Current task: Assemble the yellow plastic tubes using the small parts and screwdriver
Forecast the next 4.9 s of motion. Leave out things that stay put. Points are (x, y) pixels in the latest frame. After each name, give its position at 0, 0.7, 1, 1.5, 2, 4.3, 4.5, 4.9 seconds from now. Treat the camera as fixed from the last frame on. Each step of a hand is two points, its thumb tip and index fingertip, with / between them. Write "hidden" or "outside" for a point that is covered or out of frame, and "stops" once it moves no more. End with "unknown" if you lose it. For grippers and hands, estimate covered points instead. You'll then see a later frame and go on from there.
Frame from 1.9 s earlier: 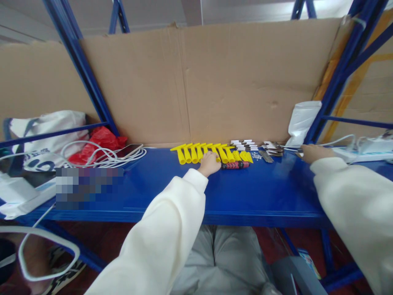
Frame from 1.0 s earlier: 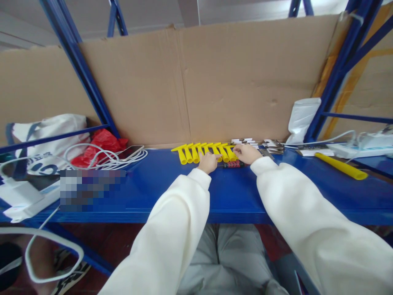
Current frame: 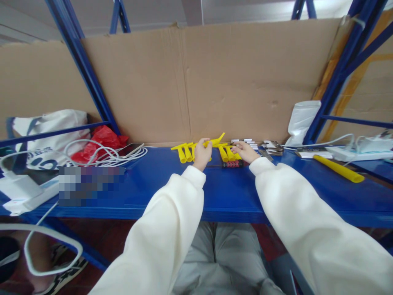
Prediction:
yellow plastic scraper handle: (224, 148) (238, 141) (238, 146) (227, 147) (224, 150) (221, 151) stops
flat metal blade: hidden hidden hidden hidden hidden (265, 154) (245, 142) (226, 150)
right hand: (232, 147)/(231, 143) (256, 128)/(252, 132) (256, 131)/(254, 130) (241, 139)/(238, 136) (234, 147)/(230, 142) (258, 144)/(263, 148) (248, 145)/(249, 149) (231, 152)/(233, 157)

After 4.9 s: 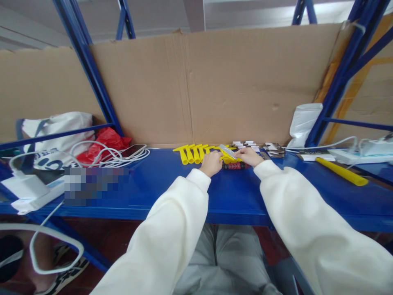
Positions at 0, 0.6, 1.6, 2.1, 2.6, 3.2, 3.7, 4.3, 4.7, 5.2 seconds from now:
flat metal blade: (228, 152) (230, 150) (239, 157) (237, 154) (231, 153) stops
small yellow clamp plate: (246, 157) (246, 157) (246, 157) (246, 157) (246, 157) (246, 157) (253, 149) (246, 151) (242, 152) (243, 153)
left hand: (220, 160)/(222, 157) (222, 158)/(224, 155) (227, 160)/(235, 155) (228, 159)/(235, 153) (223, 158)/(226, 150) (224, 159)/(229, 152) (225, 159)/(231, 153) (224, 159)/(229, 152) (224, 159)/(232, 154) (224, 159)/(232, 154)
right hand: (233, 154)/(234, 158) (233, 154)/(234, 158) (235, 151)/(234, 152) (242, 148)/(240, 152) (251, 157)/(254, 159) (254, 159)/(254, 157) (257, 146)/(257, 148) (235, 148)/(243, 151) (229, 158)/(237, 156) (231, 156)/(237, 156)

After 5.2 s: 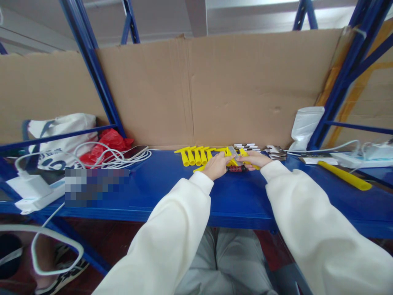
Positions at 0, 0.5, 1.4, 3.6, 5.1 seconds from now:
small yellow clamp plate: (244, 155) (250, 153) (242, 153) (235, 160) (236, 160)
right hand: (233, 158)/(239, 158) (244, 150)/(243, 149) (238, 149)/(239, 151) (249, 153)/(247, 156) (238, 152)/(236, 152)

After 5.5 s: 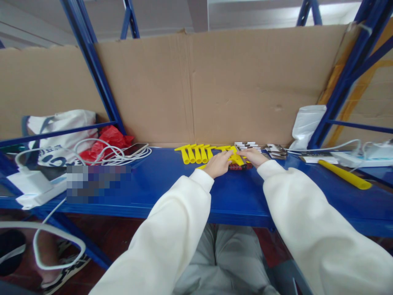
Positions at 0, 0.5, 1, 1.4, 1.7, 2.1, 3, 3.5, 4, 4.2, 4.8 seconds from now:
yellow plastic scraper handle: (228, 159) (228, 159) (227, 158) (227, 159) (227, 159) (227, 159) (216, 160) (218, 168) stops
flat metal blade: hidden hidden hidden hidden hidden hidden (217, 134) (226, 147) stops
small yellow clamp plate: (236, 157) (236, 158) (234, 155) (234, 156) (235, 156) (235, 155) (217, 139) (225, 151) stops
left hand: (229, 161)/(233, 155) (228, 162)/(233, 151) (225, 162)/(230, 151) (225, 161)/(230, 150) (225, 161)/(230, 150) (225, 161)/(230, 150) (223, 150)/(221, 147) (227, 160)/(227, 157) stops
right hand: (234, 152)/(234, 155) (234, 153)/(233, 152) (232, 150)/(234, 154) (257, 150)/(254, 151) (265, 154)/(264, 156) (265, 158)/(262, 160) (251, 151)/(248, 152) (235, 154)/(235, 155) (234, 154)/(235, 156) (234, 154)/(235, 156) (233, 152)/(234, 149)

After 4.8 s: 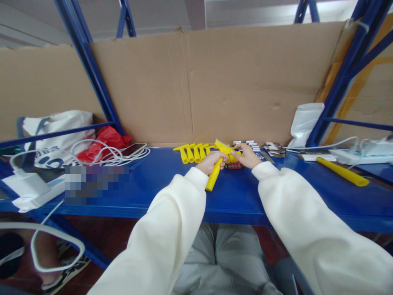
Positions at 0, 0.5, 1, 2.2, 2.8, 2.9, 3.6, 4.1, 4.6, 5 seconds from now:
small yellow clamp plate: (223, 148) (211, 148) stops
red and black screwdriver: (234, 166) (234, 165) (236, 153) (250, 140) (250, 140) (249, 140) (248, 139) (247, 141) (244, 139) (244, 138)
left hand: (226, 158)/(225, 155) (218, 156)/(216, 153) (217, 155)/(215, 152) (218, 157)/(217, 154) (219, 157)/(218, 154) (218, 157)/(218, 154) (218, 157)/(218, 154) (218, 157)/(216, 154) stops
right hand: (231, 152)/(232, 149) (235, 169)/(240, 166) (239, 143)/(245, 148) (264, 124)/(265, 133) (264, 124)/(266, 132) (264, 124)/(266, 132) (260, 125)/(263, 129) (255, 127)/(259, 130) stops

